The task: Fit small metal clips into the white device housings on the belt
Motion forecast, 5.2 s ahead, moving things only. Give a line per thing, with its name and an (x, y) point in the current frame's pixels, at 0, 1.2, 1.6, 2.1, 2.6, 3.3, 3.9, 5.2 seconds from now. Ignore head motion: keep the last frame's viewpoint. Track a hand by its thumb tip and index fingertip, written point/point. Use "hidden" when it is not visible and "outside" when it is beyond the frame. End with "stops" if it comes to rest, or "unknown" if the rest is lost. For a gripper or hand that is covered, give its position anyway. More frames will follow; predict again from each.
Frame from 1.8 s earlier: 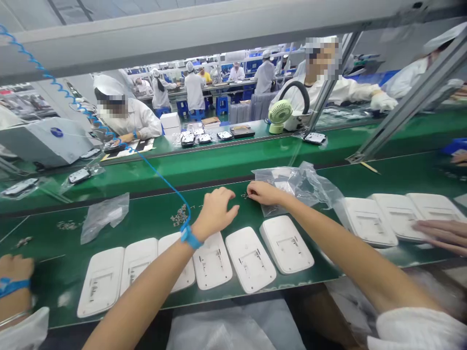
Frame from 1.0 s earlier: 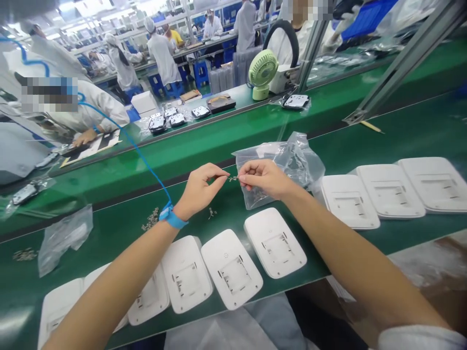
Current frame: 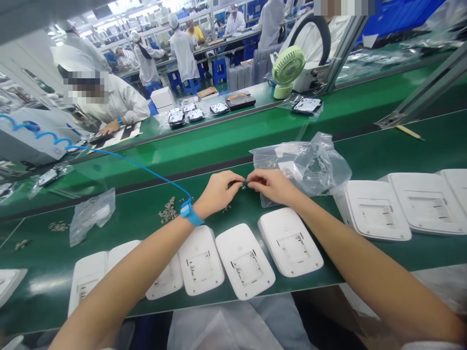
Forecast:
small metal clips: (245, 183) (252, 178) (255, 180) (249, 184) (245, 187) (249, 188) (247, 185) (244, 183)
left hand: (241, 183)/(247, 183) (247, 179)/(248, 186) (247, 179)/(247, 178) (249, 189)/(250, 186) (245, 188)/(244, 188) (250, 191)/(245, 188) (249, 187)/(245, 183) (248, 187)/(243, 193)
right hand: (247, 183)/(248, 182) (256, 178)/(265, 180) (254, 182)/(258, 179) (249, 185)/(251, 187) (251, 191)/(251, 192) (253, 186)/(249, 186) (254, 189)/(249, 190) (249, 183)/(249, 184)

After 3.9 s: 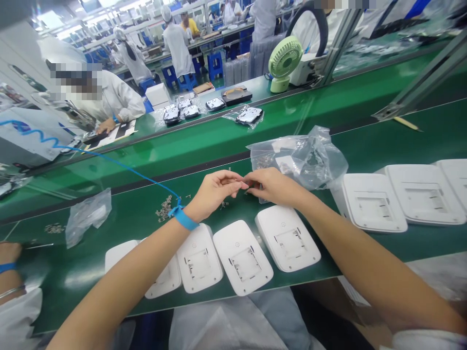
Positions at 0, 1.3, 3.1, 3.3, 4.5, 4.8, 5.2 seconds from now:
small metal clips: (244, 182) (241, 180) (310, 247) (315, 253) (311, 247) stops
left hand: (246, 183)/(242, 180) (245, 183)/(240, 189) unknown
right hand: (251, 185)/(247, 186) (246, 179)/(246, 180) (315, 249)/(312, 247) (320, 258)/(316, 255) (318, 250)/(314, 252) (319, 249)/(315, 253) (319, 250)/(317, 258)

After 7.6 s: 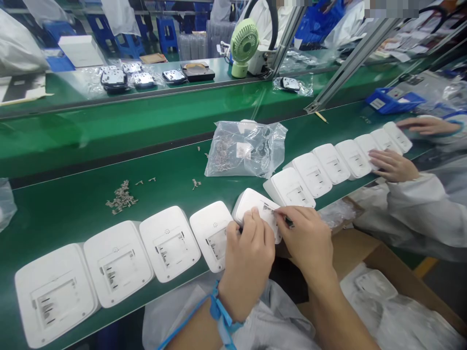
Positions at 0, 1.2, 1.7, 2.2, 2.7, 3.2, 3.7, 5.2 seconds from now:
white plastic device housing: (257, 214) (258, 213) (260, 210) (260, 210) (258, 211) (257, 211) (254, 217) (241, 213)
white plastic device housing: (212, 234) (212, 234) (212, 234) (212, 234) (212, 234) (212, 234) (216, 232) (204, 240)
left hand: (265, 236)/(264, 218) (274, 233)/(273, 214) (275, 233)/(273, 212) (275, 233)/(273, 213) (277, 234)/(270, 216) (273, 234)/(271, 216) (242, 258)/(239, 242) (194, 233)/(198, 218)
right hand: (280, 212)/(277, 213) (284, 219)/(283, 214) (285, 221)/(278, 214) (284, 220)/(275, 214) (283, 211)/(277, 207) (280, 212)/(276, 207) (270, 215)/(271, 208) (235, 249)/(229, 253)

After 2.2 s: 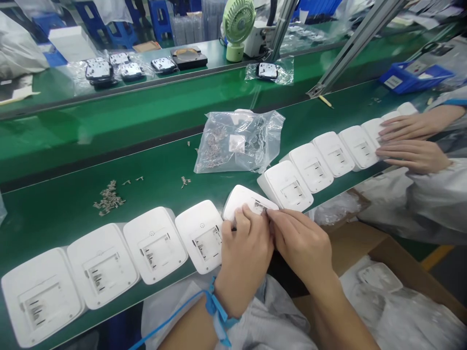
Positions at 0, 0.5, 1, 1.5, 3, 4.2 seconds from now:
white plastic device housing: (250, 210) (248, 211) (248, 211) (245, 216) (229, 213) (229, 213)
white plastic device housing: (201, 235) (201, 235) (201, 235) (205, 233) (192, 242) (206, 248)
left hand: (267, 234)/(264, 212) (268, 235)/(262, 216) (264, 235)/(262, 216) (230, 261)/(226, 244) (179, 237)/(183, 220) (204, 247)/(188, 225)
right hand: (275, 220)/(267, 214) (275, 210)/(270, 206) (273, 211)/(269, 205) (263, 214)/(264, 207) (217, 255)/(211, 260) (223, 253)/(219, 255)

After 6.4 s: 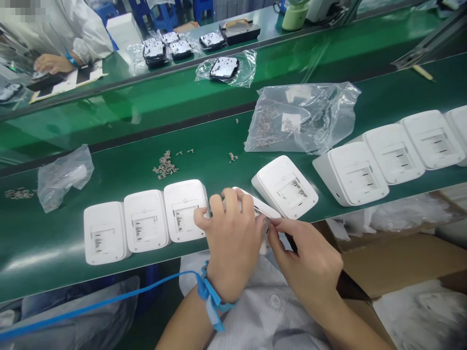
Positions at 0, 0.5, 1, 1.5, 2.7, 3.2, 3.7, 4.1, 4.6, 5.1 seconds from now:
white plastic device housing: (285, 188) (285, 188) (285, 188) (285, 188) (285, 188) (273, 197) (230, 201) (211, 203) stops
white plastic device housing: (255, 216) (255, 216) (254, 217) (250, 215) (248, 212) (235, 215) (190, 214) (170, 209) stops
white plastic device housing: (353, 173) (353, 173) (353, 173) (353, 173) (353, 173) (353, 173) (353, 173) (353, 173) (352, 184) (317, 198)
left hand: (255, 211)/(241, 197) (256, 211)/(242, 198) (254, 212)/(244, 200) (247, 211)/(243, 197) (241, 208)/(243, 188) (217, 231)/(206, 222) (121, 232)/(99, 221) (207, 220)/(199, 221) (320, 189)/(326, 179) (312, 214)/(309, 193)
right hand: (276, 226)/(273, 231) (274, 228)/(271, 231) (277, 224)/(276, 231) (276, 219)/(270, 219) (276, 217)/(278, 219) (250, 220)/(265, 205) (207, 218)/(213, 214) (188, 153)/(187, 154) (362, 160)/(357, 161) (330, 190)/(325, 194)

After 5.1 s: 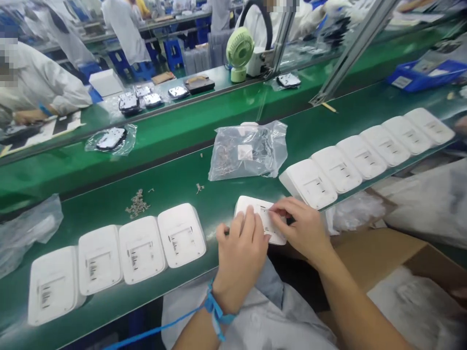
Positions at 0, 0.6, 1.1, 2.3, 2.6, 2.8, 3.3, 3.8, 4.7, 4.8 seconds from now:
white plastic device housing: (261, 220) (254, 235) (250, 228) (239, 227) (244, 227) (244, 227) (245, 225) (244, 226) stops
small metal clip: hidden (196, 158) (185, 158) (236, 213) (242, 213) (245, 213) (246, 212) (245, 217) (241, 216) (242, 217)
left hand: (264, 233)/(260, 215) (252, 240)/(252, 220) (248, 241)/(250, 228) (246, 240)/(240, 224) stops
right hand: (274, 210)/(272, 213) (188, 187)/(187, 190) (198, 161)/(195, 162) (252, 215)/(246, 216) (256, 219)/(246, 216) (258, 221)/(248, 219) (258, 217)/(248, 219) (257, 220)/(250, 224) stops

